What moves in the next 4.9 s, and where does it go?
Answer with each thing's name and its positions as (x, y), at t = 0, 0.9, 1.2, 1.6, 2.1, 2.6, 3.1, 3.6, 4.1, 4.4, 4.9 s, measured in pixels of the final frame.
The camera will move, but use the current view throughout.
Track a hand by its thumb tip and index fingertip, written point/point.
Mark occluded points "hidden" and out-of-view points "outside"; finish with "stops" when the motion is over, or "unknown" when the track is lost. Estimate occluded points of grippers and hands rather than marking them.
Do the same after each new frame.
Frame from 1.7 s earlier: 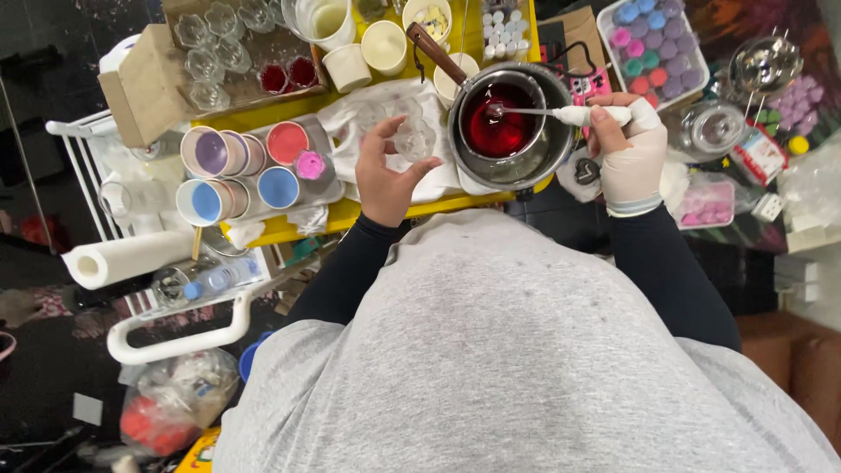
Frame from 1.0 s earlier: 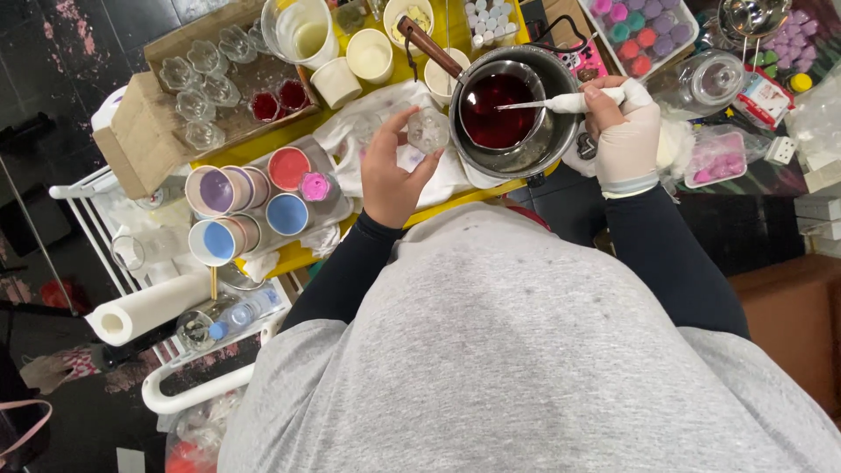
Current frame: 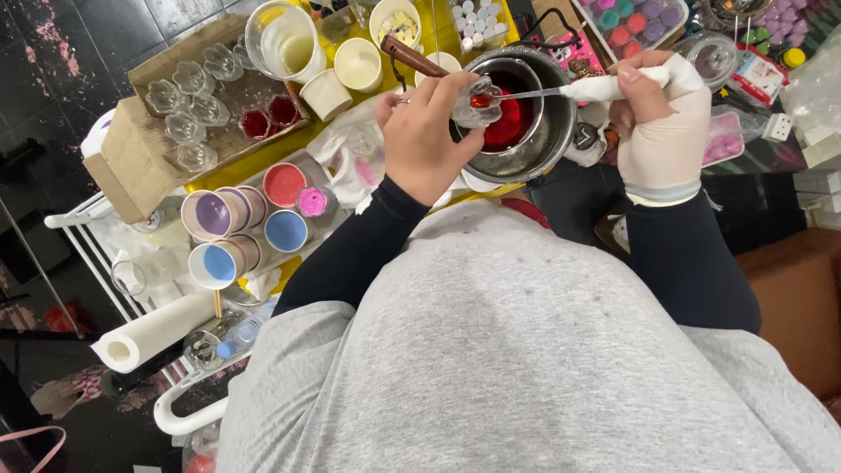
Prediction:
small flower-shaped clear glass cup: (476, 104) (458, 124) (456, 131) (441, 119) (471, 110) (455, 112) (446, 118) (474, 113) (463, 114) (454, 119) (470, 114)
metal spoon with white wrapped handle: (568, 91) (556, 97) (543, 97) (573, 78) (541, 117) (565, 87) (552, 85) (545, 112) (557, 98) (549, 94) (549, 104)
left hand: (479, 132)/(474, 82) (467, 148)/(445, 110) (468, 155)/(441, 117) (451, 143)/(429, 103) (479, 135)/(458, 96) (465, 138)/(444, 98) (455, 144)/(440, 96) (481, 136)/(471, 89) (470, 135)/(460, 90) (462, 142)/(453, 95) (476, 139)/(467, 90)
right hand: (629, 72)/(628, 71) (599, 87)/(602, 80) (585, 81)/(584, 78) (636, 57)/(634, 59) (573, 127)/(576, 126) (609, 71)/(610, 74) (610, 63)/(606, 65) (586, 114)/(590, 115) (596, 78)/(597, 77) (599, 72)/(597, 71) (601, 91)/(603, 89)

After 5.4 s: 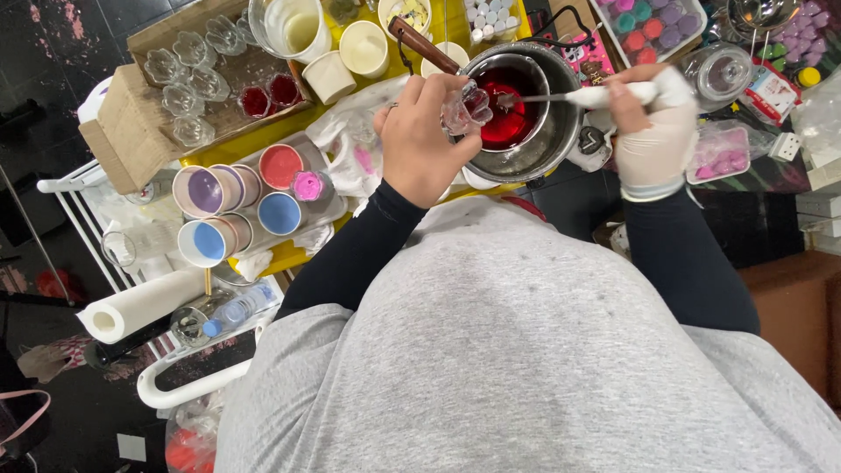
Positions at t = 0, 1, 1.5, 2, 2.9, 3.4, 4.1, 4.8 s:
small flower-shaped clear glass cup: (465, 110) (485, 109) (469, 111) (455, 120) (467, 111) (455, 116) (468, 115) (457, 122)
metal spoon with white wrapped handle: (573, 97) (555, 117) (554, 101) (571, 88) (564, 95) (562, 88) (582, 99) (562, 96)
left hand: (474, 136)/(463, 84) (491, 133)/(478, 87) (477, 137)/(461, 91) (463, 144)/(451, 100) (473, 139)/(457, 94) (463, 142)/(448, 95) (474, 138)/(456, 95) (465, 146)/(449, 104)
right hand: (616, 82)/(616, 79) (599, 122)/(600, 125) (590, 87)/(591, 83) (633, 71)/(630, 70) (607, 81)/(608, 76) (620, 69)/(616, 70) (643, 99)/(646, 103) (619, 78)/(617, 79)

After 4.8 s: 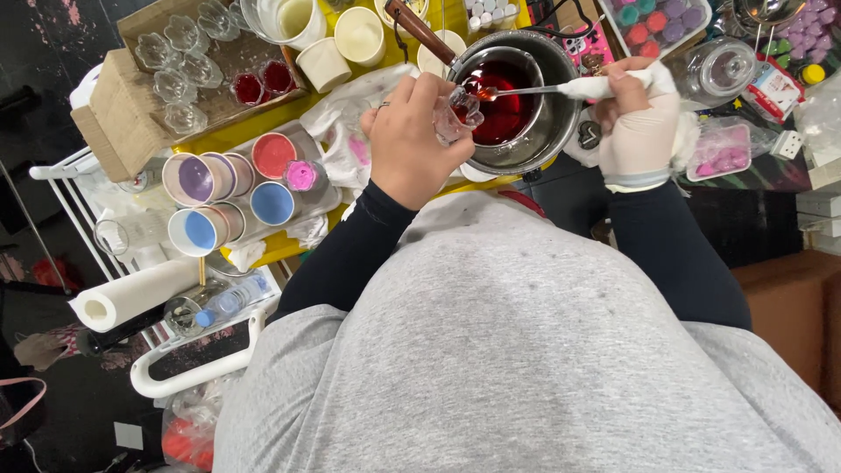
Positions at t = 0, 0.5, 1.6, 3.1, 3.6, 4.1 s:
small flower-shaped clear glass cup: (457, 114) (473, 110) (462, 113) (473, 115) (475, 109) (463, 110)
metal spoon with white wrapped handle: (564, 89) (548, 109) (576, 73) (583, 77) (599, 81) (553, 91)
left hand: (465, 138)/(449, 95) (482, 131)/(465, 89) (471, 134)/(454, 94) (482, 137)/(463, 95) (483, 133)/(462, 91) (473, 134)/(450, 92)
right hand: (621, 71)/(619, 72) (589, 110)/(596, 108) (643, 52)/(639, 53) (652, 59)/(648, 63) (665, 74)/(668, 76) (602, 68)/(601, 67)

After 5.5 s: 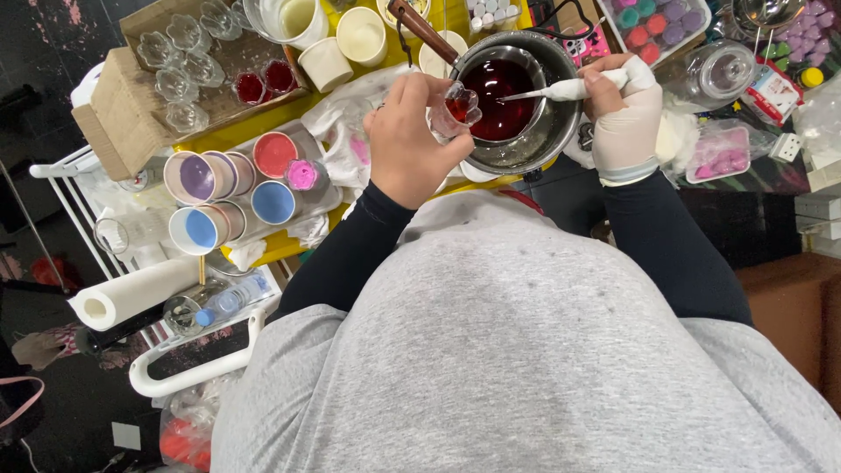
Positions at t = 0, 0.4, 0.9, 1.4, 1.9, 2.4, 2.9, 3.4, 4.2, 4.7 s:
small flower-shaped clear glass cup: (456, 110) (458, 117) (466, 113) (458, 114) (468, 114) (465, 111) (455, 115) (481, 110) (468, 111) (488, 108)
metal spoon with white wrapped handle: (549, 92) (574, 81) (587, 90) (552, 90) (565, 94) (575, 79) (565, 80) (562, 109) (558, 90) (593, 90)
left hand: (463, 137)/(445, 88) (463, 143)/(448, 100) (472, 139)/(455, 94) (464, 141)/(446, 96) (474, 139)/(455, 98) (471, 137)/(451, 95) (461, 137)/(441, 98) (488, 131)/(464, 91) (474, 134)/(454, 94) (492, 133)/(473, 90)
right hand: (593, 73)/(594, 70) (643, 62)/(640, 62) (646, 89)/(648, 92) (597, 70)/(601, 70) (625, 80)/(625, 79) (619, 69)/(622, 69) (622, 60)/(623, 59) (615, 108)/(623, 110) (607, 72)/(606, 71) (654, 84)/(656, 84)

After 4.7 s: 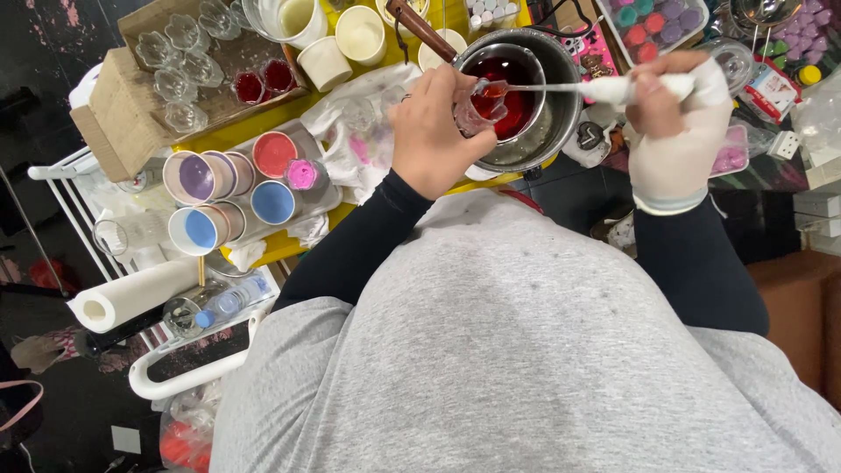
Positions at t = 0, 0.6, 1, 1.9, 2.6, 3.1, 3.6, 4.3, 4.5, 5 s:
small flower-shaped clear glass cup: (481, 106) (472, 110) (456, 118) (486, 116) (480, 118) (479, 118) (480, 109) stops
metal spoon with white wrapped handle: (586, 88) (549, 89) (554, 84) (554, 143) (546, 150) (535, 155) (527, 151) (536, 154) (544, 136) (553, 136)
left hand: (486, 131)/(466, 88) (476, 136)/(459, 92) (459, 146)/(445, 100) (488, 144)/(469, 103) (489, 140)/(464, 105) (492, 137)/(461, 104) (496, 129)/(461, 98) (497, 126)/(459, 97) (501, 125)/(462, 99) (503, 122)/(465, 99)
right hand: (647, 82)/(649, 82) (585, 75)/(589, 74) (608, 66)/(607, 67) (578, 169)/(582, 160) (564, 183)/(563, 174) (558, 188)/(552, 184) (542, 183)/(535, 180) (551, 182)/(548, 181) (560, 163)/(557, 161) (562, 156)/(575, 149)

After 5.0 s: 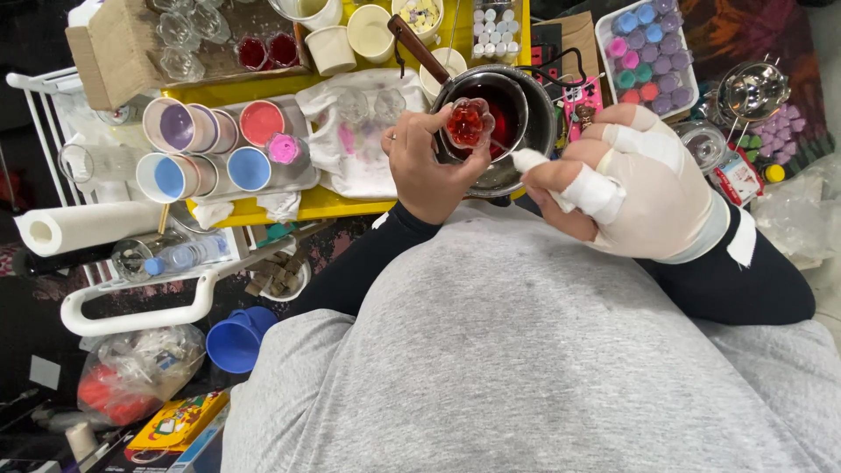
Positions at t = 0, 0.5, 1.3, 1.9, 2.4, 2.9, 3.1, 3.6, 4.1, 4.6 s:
small flower-shaped clear glass cup: (468, 125) (466, 117) (457, 119) (455, 122) (446, 124) (447, 129) (446, 134) (445, 146) (444, 146) (447, 153)
metal spoon with white wrapped handle: (520, 159) (526, 140) (520, 143) (503, 149) (490, 155) (487, 166) (495, 151) (497, 156) (500, 170) (494, 167)
left hand: (482, 143)/(450, 112) (483, 137)/(445, 107) (476, 139)/(437, 112) (471, 144)/(434, 114) (462, 146)/(424, 115) (456, 152)/(427, 112) (451, 156)/(430, 113) (439, 171)/(440, 119) (442, 169)/(437, 119) (439, 176)/(441, 127)
right hand: (526, 180)/(536, 174) (574, 164)/(542, 169) (546, 174)/(535, 178) (543, 181)/(516, 179) (525, 180)/(507, 188) (522, 204)/(501, 198) (514, 206)/(517, 169) (506, 200)/(527, 173) (517, 195)/(539, 182) (508, 192)/(526, 179)

